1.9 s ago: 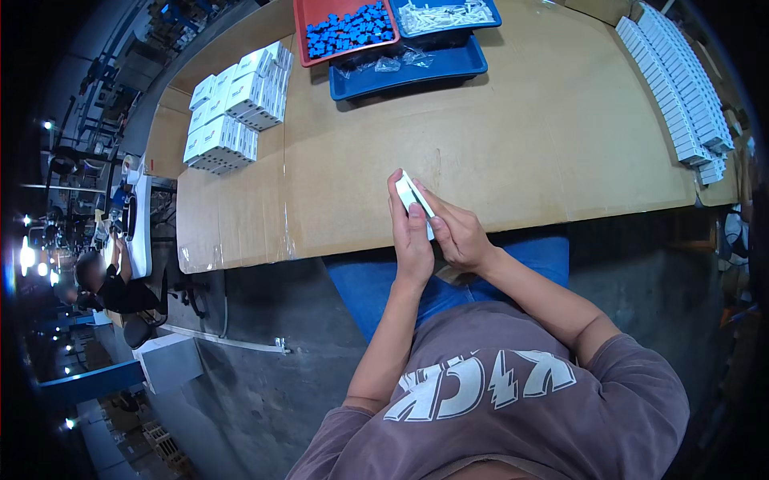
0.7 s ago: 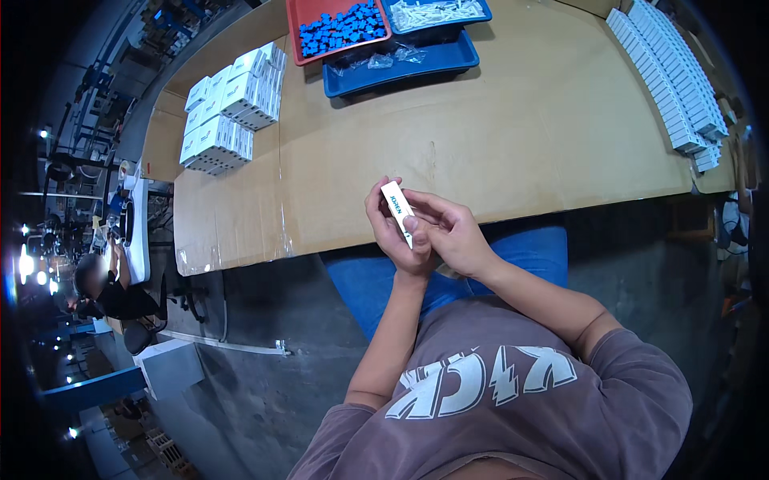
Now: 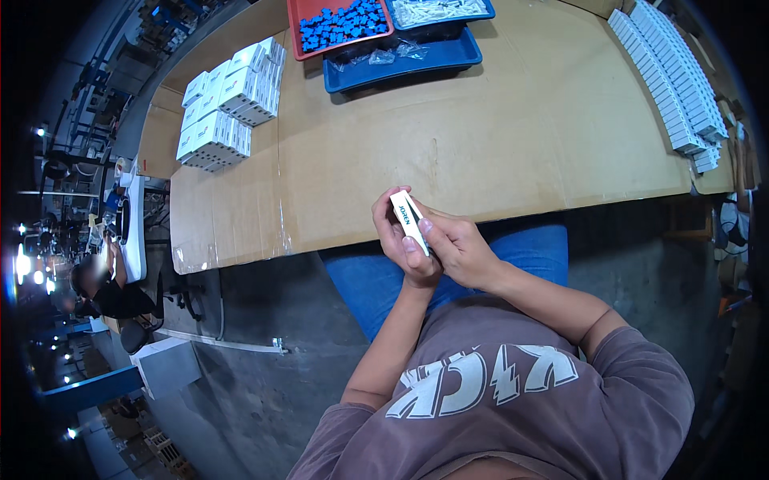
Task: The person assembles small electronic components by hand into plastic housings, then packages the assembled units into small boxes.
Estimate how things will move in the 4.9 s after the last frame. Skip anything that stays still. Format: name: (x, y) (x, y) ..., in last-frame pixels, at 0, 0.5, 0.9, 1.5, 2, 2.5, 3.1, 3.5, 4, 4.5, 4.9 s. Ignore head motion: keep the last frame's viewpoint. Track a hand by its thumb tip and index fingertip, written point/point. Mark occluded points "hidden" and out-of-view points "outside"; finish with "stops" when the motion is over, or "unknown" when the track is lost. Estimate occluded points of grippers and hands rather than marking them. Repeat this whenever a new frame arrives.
white square plastic housing base: (407, 222) (416, 203) (434, 215) (452, 238) (457, 212) (424, 217) (418, 194) (424, 192) (441, 199) (420, 192) (425, 195)
white square cover plate: (417, 217) (427, 202) (444, 208) (463, 235) (471, 212) (435, 214) (428, 190) (433, 187) (449, 194) (431, 193) (435, 196)
left hand: (408, 237)/(392, 188) (428, 224)/(393, 169) (406, 191)/(442, 180) (428, 209)/(466, 199) (467, 216)/(449, 176) (414, 208)/(442, 196) (413, 187)/(439, 189) (417, 184)/(438, 181) (458, 228)/(412, 163) (412, 193)/(408, 162) (423, 210)/(411, 162)
right hand: (423, 226)/(408, 200) (437, 207)/(419, 189) (446, 251)/(439, 185) (452, 274)/(456, 216) (492, 209)/(465, 175) (456, 243)/(448, 210) (450, 214)/(443, 187) (454, 205)/(447, 180) (455, 192)/(440, 187) (433, 227)/(435, 185) (440, 229)/(440, 190)

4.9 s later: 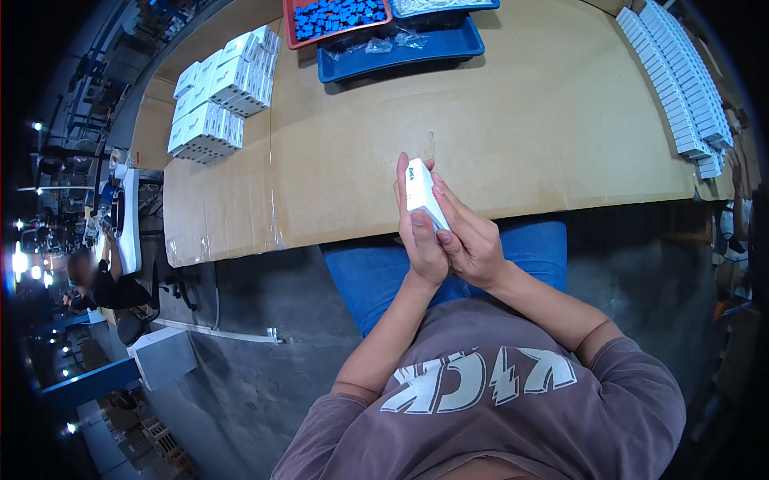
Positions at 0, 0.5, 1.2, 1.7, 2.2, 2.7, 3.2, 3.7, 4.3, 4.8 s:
white square plastic housing base: (418, 194) (420, 204) (416, 202) (444, 212) (432, 207) (427, 220) (427, 200) (437, 210) (449, 189) (420, 187)
white square cover plate: (429, 196) (431, 204) (429, 201) (457, 213) (440, 205) (436, 218) (439, 197) (448, 204) (461, 185) (433, 184)
left hand: (415, 212)/(405, 158) (413, 219)/(408, 163) (404, 222)/(398, 156) (438, 246)/(436, 162) (447, 221)/(422, 168) (430, 236)/(419, 184) (444, 227)/(405, 166) (412, 189)/(449, 179) (424, 198)/(452, 177) (408, 186)/(433, 174)
right hand: (434, 230)/(435, 189) (439, 232)/(441, 193) (446, 230)/(435, 190) (468, 186)/(441, 192) (437, 205)/(433, 184) (436, 219)/(425, 192) (455, 185)/(426, 181) (441, 234)/(435, 172) (482, 213)/(455, 159) (452, 217)/(439, 177)

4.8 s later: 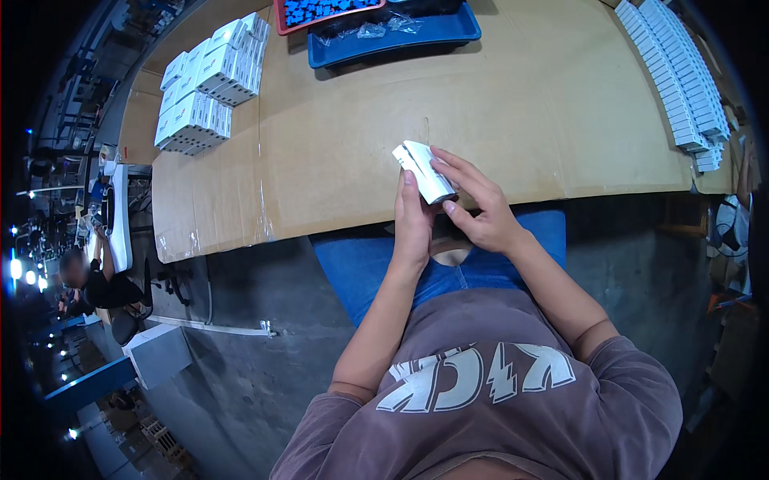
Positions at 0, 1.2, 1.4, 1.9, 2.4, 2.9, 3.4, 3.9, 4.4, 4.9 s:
white square plastic housing base: (416, 174) (411, 175) (422, 174) (415, 178) (411, 188) (415, 192) (428, 195) (430, 192) (422, 207) (422, 198)
white square cover plate: (429, 170) (422, 171) (430, 169) (425, 178) (422, 185) (425, 188) (443, 199) (438, 189) (435, 204) (430, 190)
left hand: (403, 173)/(428, 160) (409, 176)/(419, 161) (444, 202)/(393, 143) (408, 168)/(407, 146) (394, 184)/(402, 149) (398, 188)/(404, 154) (423, 215)/(419, 148) (449, 217)/(412, 153) (422, 224)/(411, 171) (383, 178)/(422, 166)
right hand: (449, 205)/(436, 163) (445, 192)/(431, 166) (454, 176)/(437, 173) (430, 208)/(427, 168) (430, 211)/(428, 175) (438, 210)/(430, 178) (461, 173)/(427, 185) (439, 186)/(430, 172) (436, 205)/(423, 180) (429, 243)/(420, 172)

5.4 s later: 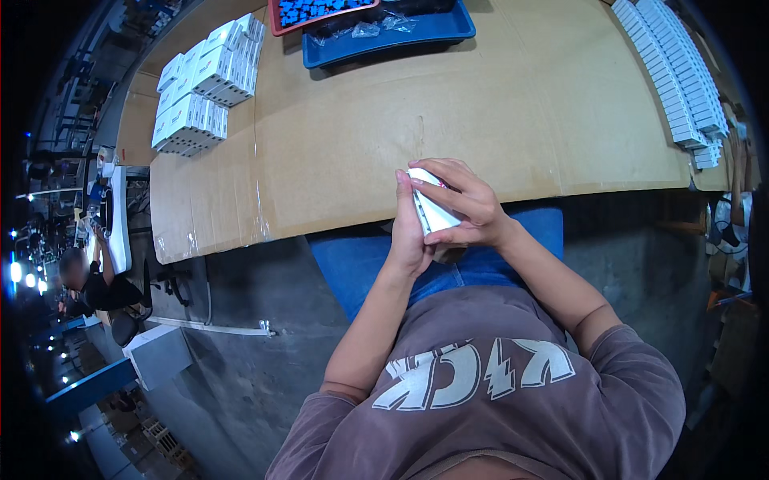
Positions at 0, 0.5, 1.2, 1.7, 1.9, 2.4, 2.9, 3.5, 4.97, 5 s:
white square plastic housing base: (427, 208) (424, 191) (390, 157) (381, 115) (383, 114) (378, 109) (381, 103) stops
white square cover plate: (437, 200) (439, 184) (461, 153) (448, 117) stops
small clear plastic bag: (367, 30) (367, 30) (367, 30) (367, 30) (367, 30) (367, 31) (416, 45) (387, 57) (375, 68) (374, 68)
left hand: (396, 174)/(442, 169) (394, 161)/(439, 159) (381, 189)/(373, 166) (397, 148)/(392, 127) (397, 151)/(390, 131) (378, 130)/(371, 117) (380, 78)/(384, 78) (369, 60)/(380, 67) (385, 83)/(377, 85) (388, 85)/(378, 86)
right hand: (426, 243)/(414, 183) (428, 224)/(419, 170) (460, 189)/(464, 167) (423, 62)/(423, 57) (391, 31)/(398, 29) (387, 41)/(392, 44) (432, 62)/(433, 68) (417, 75)/(412, 62) (394, 71)/(391, 65) (394, 66)/(391, 61)

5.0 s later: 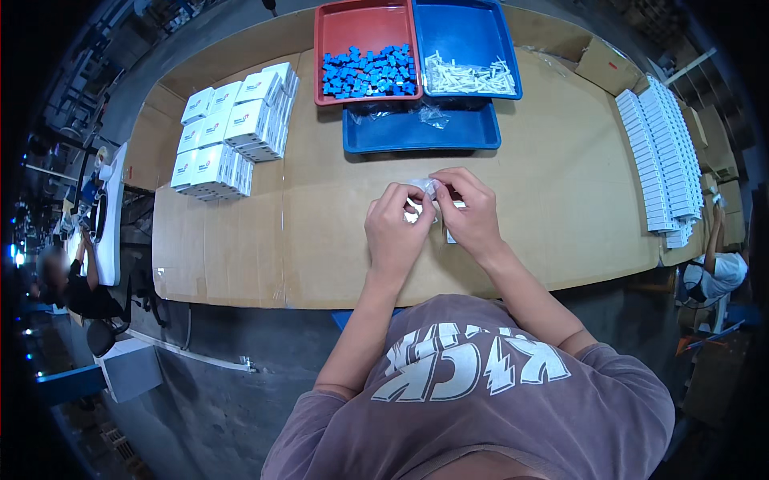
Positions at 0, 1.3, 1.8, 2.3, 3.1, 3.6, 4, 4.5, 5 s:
small clear plastic bag: (423, 188) (425, 188) (430, 193) (427, 192) (430, 220) (432, 223) (436, 220) (437, 199) (441, 203)
small white plastic wall plug: hidden hidden hidden hidden hidden hidden (488, 70) (453, 154) (447, 187)
left hand: (428, 200)/(420, 200) (423, 183)/(400, 160) (442, 202)/(434, 177) (442, 201)/(434, 175) (418, 206)/(441, 217) (424, 209)/(443, 216) (429, 204)/(448, 211) (422, 186)/(446, 185) (429, 184)/(452, 190)
right hand: (437, 186)/(435, 179) (445, 186)/(441, 181) (441, 185)/(438, 180) (441, 186)/(431, 191) (488, 72)/(485, 69) (482, 78)/(479, 77) (483, 73)/(483, 71) (457, 153)/(450, 149) (450, 184)/(447, 184)

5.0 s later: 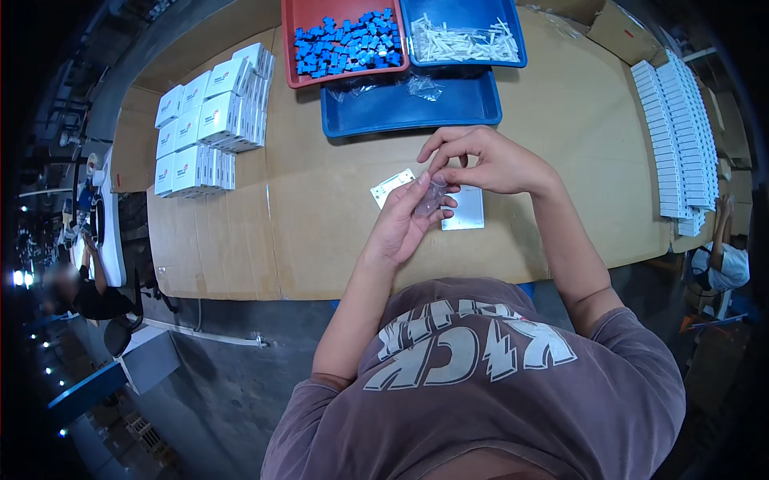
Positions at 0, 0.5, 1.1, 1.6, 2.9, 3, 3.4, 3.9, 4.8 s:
small clear plastic bag: (430, 197) (425, 196) (423, 191) (416, 206) (437, 195) (439, 198) (432, 203) (433, 202) (417, 212)
small white plastic wall plug: (437, 179) (429, 193) (420, 207) (414, 220) (433, 211) (436, 213) (429, 215) (430, 213) (415, 225)
small white plastic wall plug: hidden hidden hidden hidden (443, 178) (443, 186) (435, 193) (434, 211) (418, 223)
left hand: (418, 174)/(445, 177) (413, 175)/(438, 175) (406, 173)/(437, 174) (395, 189)/(432, 188) (417, 176)/(447, 180) (425, 178)/(452, 183) (418, 183)/(442, 191) (419, 183)/(441, 186) (402, 195)/(432, 197)
right hand: (440, 176)/(437, 174) (421, 176)/(419, 181) (432, 149)/(426, 158) (438, 32)/(434, 27) (453, 173)/(450, 169) (453, 181)/(450, 175) (443, 193)/(437, 191) (429, 191)/(429, 196) (430, 27)/(434, 19)

